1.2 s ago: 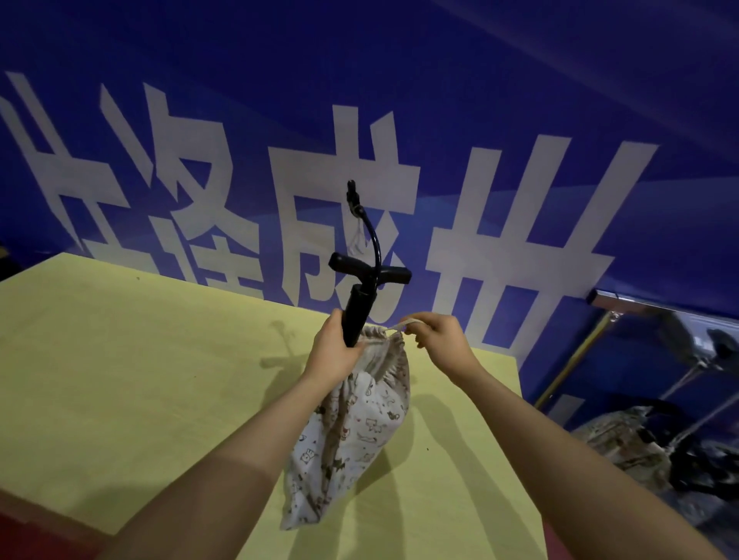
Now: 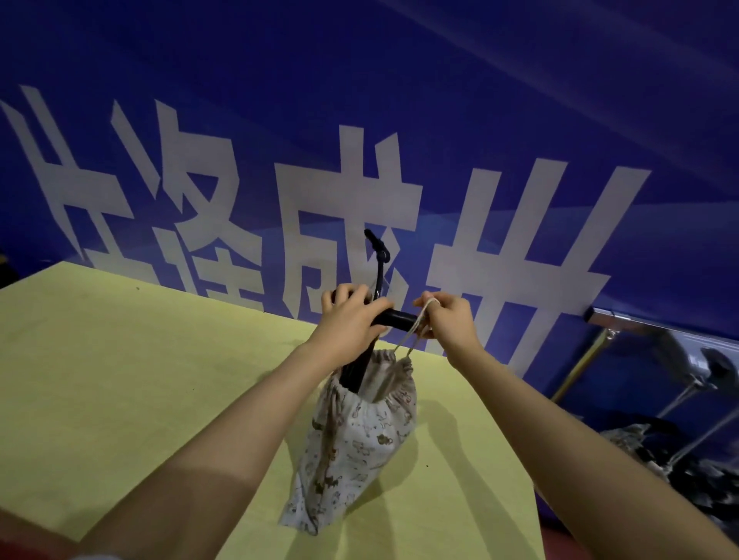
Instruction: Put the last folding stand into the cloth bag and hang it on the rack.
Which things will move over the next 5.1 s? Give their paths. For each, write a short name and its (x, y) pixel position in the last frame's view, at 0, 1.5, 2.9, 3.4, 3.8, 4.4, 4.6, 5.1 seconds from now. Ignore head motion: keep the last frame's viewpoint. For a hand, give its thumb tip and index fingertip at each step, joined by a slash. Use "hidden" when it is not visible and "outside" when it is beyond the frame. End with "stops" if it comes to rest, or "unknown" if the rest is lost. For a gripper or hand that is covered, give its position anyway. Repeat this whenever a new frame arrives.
black T-handled folding stand: (372, 323) (401, 324) outside outside outside outside outside outside
cream patterned drawstring cloth bag: (352, 439) (389, 403) outside outside outside outside outside outside
left hand: (387, 318)/(391, 299) (407, 304)/(401, 312) outside outside outside outside outside outside
right hand: (429, 293)/(413, 306) (431, 193)/(424, 239) outside outside outside outside outside outside

